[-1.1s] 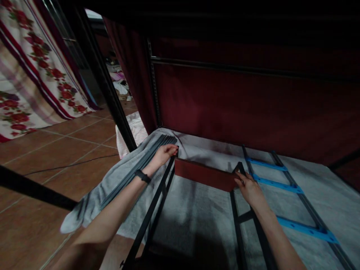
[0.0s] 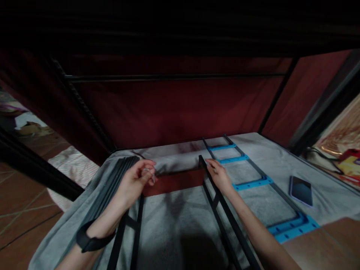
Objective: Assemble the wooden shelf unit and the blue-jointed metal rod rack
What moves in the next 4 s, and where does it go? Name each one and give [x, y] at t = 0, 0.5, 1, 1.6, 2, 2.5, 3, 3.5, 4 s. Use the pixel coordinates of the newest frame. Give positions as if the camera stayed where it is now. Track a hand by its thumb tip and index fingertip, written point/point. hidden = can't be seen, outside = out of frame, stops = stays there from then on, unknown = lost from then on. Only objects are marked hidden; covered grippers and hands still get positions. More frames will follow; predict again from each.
wooden shelf unit with black metal frame: [173, 182] [182, 179] [177, 178] [178, 178] [178, 177] [176, 177] [174, 178] stops
small metal screw: [152, 177] [193, 173] [223, 169] [211, 166] [211, 166] [209, 165] hidden hidden hidden
left hand: [156, 170]/[154, 166] [199, 198]/[223, 186] [199, 169]/[202, 164] [202, 169]/[202, 167] stops
right hand: [208, 166]/[204, 162] [216, 186]/[213, 187] [228, 168]/[225, 167] [214, 165]/[213, 165] [215, 164]/[213, 164] [212, 164]/[210, 164] [210, 164]/[207, 165] [209, 164]/[207, 169] [212, 163]/[209, 170]

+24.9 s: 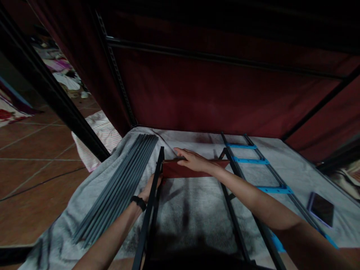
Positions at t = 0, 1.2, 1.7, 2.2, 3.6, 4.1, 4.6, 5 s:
wooden shelf unit with black metal frame: [194, 170] [198, 169] [217, 124] [212, 151] [215, 179] [209, 174] [213, 176] [217, 176]
left hand: [165, 176]/[165, 176] [164, 160]/[162, 163] [140, 97]/[142, 107] [118, 159]/[132, 151] [69, 226]/[82, 207] [98, 213]/[99, 203] [89, 220]/[91, 221] [94, 219]/[89, 213]
right hand: [179, 163]/[173, 149] [231, 158]/[233, 160] [281, 113]/[281, 114] [288, 154]/[281, 153] [333, 201]/[307, 179] [316, 196]/[297, 184] [320, 197]/[306, 189] [320, 197]/[309, 194]

